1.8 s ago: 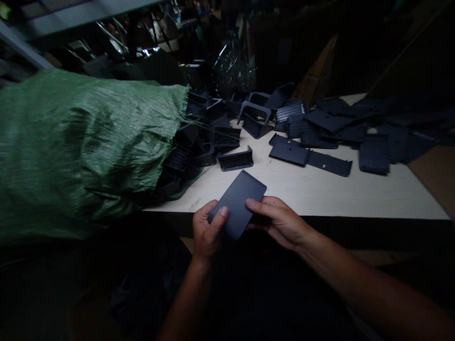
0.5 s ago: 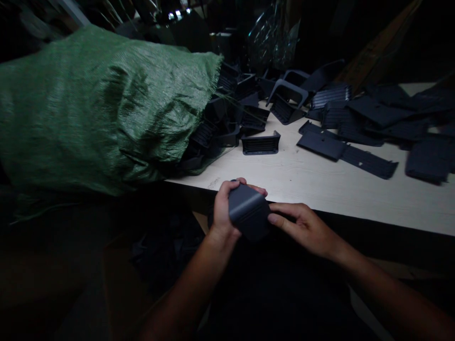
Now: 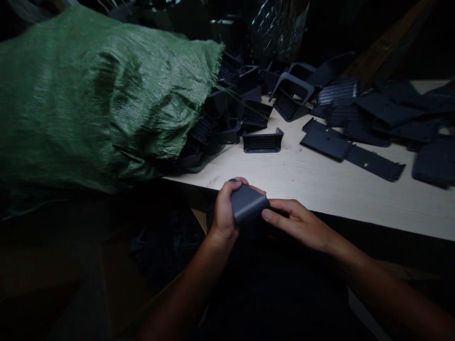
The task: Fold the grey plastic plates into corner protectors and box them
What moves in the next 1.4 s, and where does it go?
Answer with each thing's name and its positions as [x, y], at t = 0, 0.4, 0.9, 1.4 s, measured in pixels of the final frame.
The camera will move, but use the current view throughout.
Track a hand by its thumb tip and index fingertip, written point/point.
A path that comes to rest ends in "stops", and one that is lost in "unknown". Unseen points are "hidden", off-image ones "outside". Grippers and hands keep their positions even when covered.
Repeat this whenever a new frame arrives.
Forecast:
grey plastic corner piece with keyhole plate: [248, 207] [244, 200] [257, 188] [257, 186]
left hand: [240, 182]/[244, 183] [234, 178]/[239, 179] [229, 172]/[237, 173] [240, 174]/[233, 189]
right hand: [263, 212]/[253, 216] [256, 206]/[249, 212] [264, 172]/[262, 191] [264, 145]/[259, 159]

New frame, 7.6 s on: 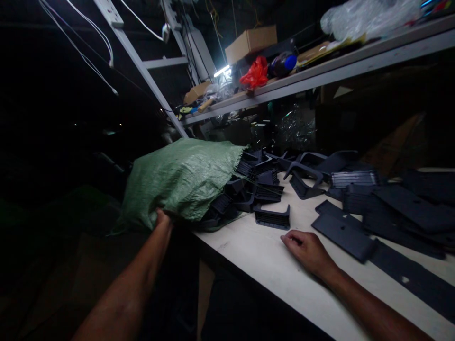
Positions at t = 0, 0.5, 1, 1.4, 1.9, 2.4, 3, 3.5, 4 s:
green woven sack of plastic parts: hidden hidden [182, 179] [175, 181] [168, 187] stops
dark ribbed plastic bracket: hidden hidden hidden hidden hidden [252, 196] [245, 187] [245, 186] [244, 198]
right hand: [283, 237]/[285, 247] [288, 237]/[289, 246] [287, 243]/[288, 245] [286, 244]/[283, 233] [280, 226]/[276, 211] [261, 193]/[259, 191] [253, 185]/[257, 181] [251, 188]/[258, 187] [245, 205]/[250, 202]

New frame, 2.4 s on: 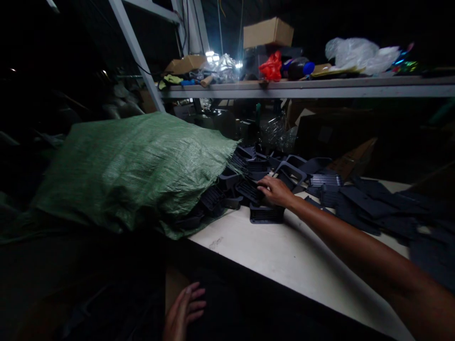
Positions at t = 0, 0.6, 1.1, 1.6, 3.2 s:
dark ribbed plastic bracket: [249, 189] [248, 179] [249, 177] [247, 190] [232, 274]
left hand: [188, 289]/[196, 285] [217, 273]/[227, 272] [216, 274]/[226, 272] [226, 291]/[231, 289] [237, 259]/[234, 251]
right hand: [259, 186]/[256, 184] [259, 177]/[259, 174] [258, 179]/[261, 180] [249, 197]/[253, 194] [276, 233]/[277, 219]

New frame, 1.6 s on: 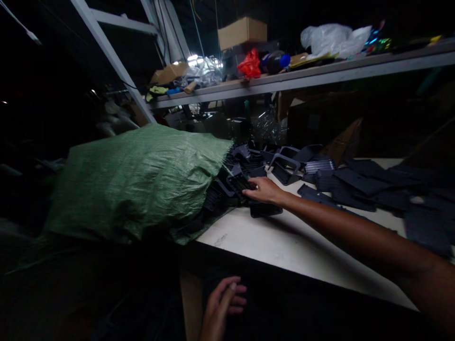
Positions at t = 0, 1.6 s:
dark ribbed plastic bracket: [243, 186] [238, 265]
left hand: [234, 281]/[240, 280] [240, 251]/[238, 245]
right hand: [246, 192]/[250, 189] [275, 223]/[275, 209]

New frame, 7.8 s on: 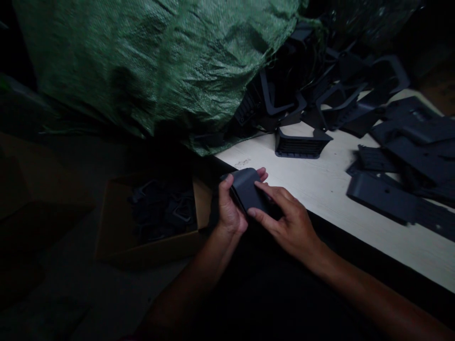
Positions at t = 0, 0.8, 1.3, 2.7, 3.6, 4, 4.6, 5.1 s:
dark ribbed plastic bracket: [235, 194] [243, 192] [238, 191] [228, 177] [226, 176] [241, 183] [243, 197] [251, 190]
grey plastic keyhole plate: [252, 193] [259, 214] [255, 208] [254, 187] [249, 197] [259, 207] [265, 217] [281, 218]
left hand: [230, 174]/[256, 171] [244, 174]/[250, 180] [238, 174]/[242, 179] [229, 172]/[251, 167] [231, 178]/[252, 166] [232, 168]/[260, 160] [238, 163]/[244, 176] [240, 156]/[244, 160]
right hand: [253, 211]/[257, 184] [248, 214]/[251, 202] [246, 208]/[249, 195] [249, 203]/[253, 172] [252, 194]/[254, 173] [259, 194]/[247, 193] [256, 222]/[253, 202] [285, 198]/[273, 203]

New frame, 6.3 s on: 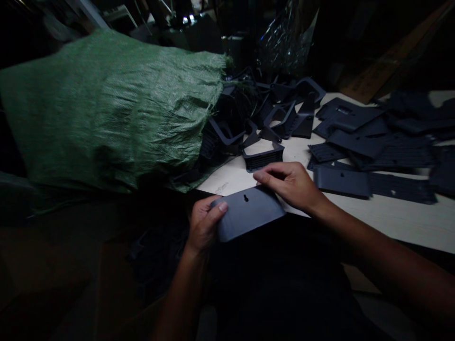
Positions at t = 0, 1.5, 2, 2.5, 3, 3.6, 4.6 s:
dark ribbed plastic bracket: hidden [233, 213] [253, 223] [253, 225] [274, 226] hidden [256, 207]
grey plastic keyhole plate: [249, 211] [255, 237] [272, 244] [276, 251] [305, 236] [275, 207] [272, 220]
left hand: [225, 201]/[223, 214] [232, 196]/[231, 196] [247, 201]/[246, 194] [248, 206]/[245, 198] [265, 205]/[268, 203] [259, 221]/[256, 219] [254, 196]/[261, 196]
right hand: [256, 175]/[259, 183] [264, 229]/[253, 231] [273, 251]/[259, 230] [296, 248]/[278, 239] [324, 225]/[308, 235] [345, 206]/[322, 206] [270, 221]/[265, 224]

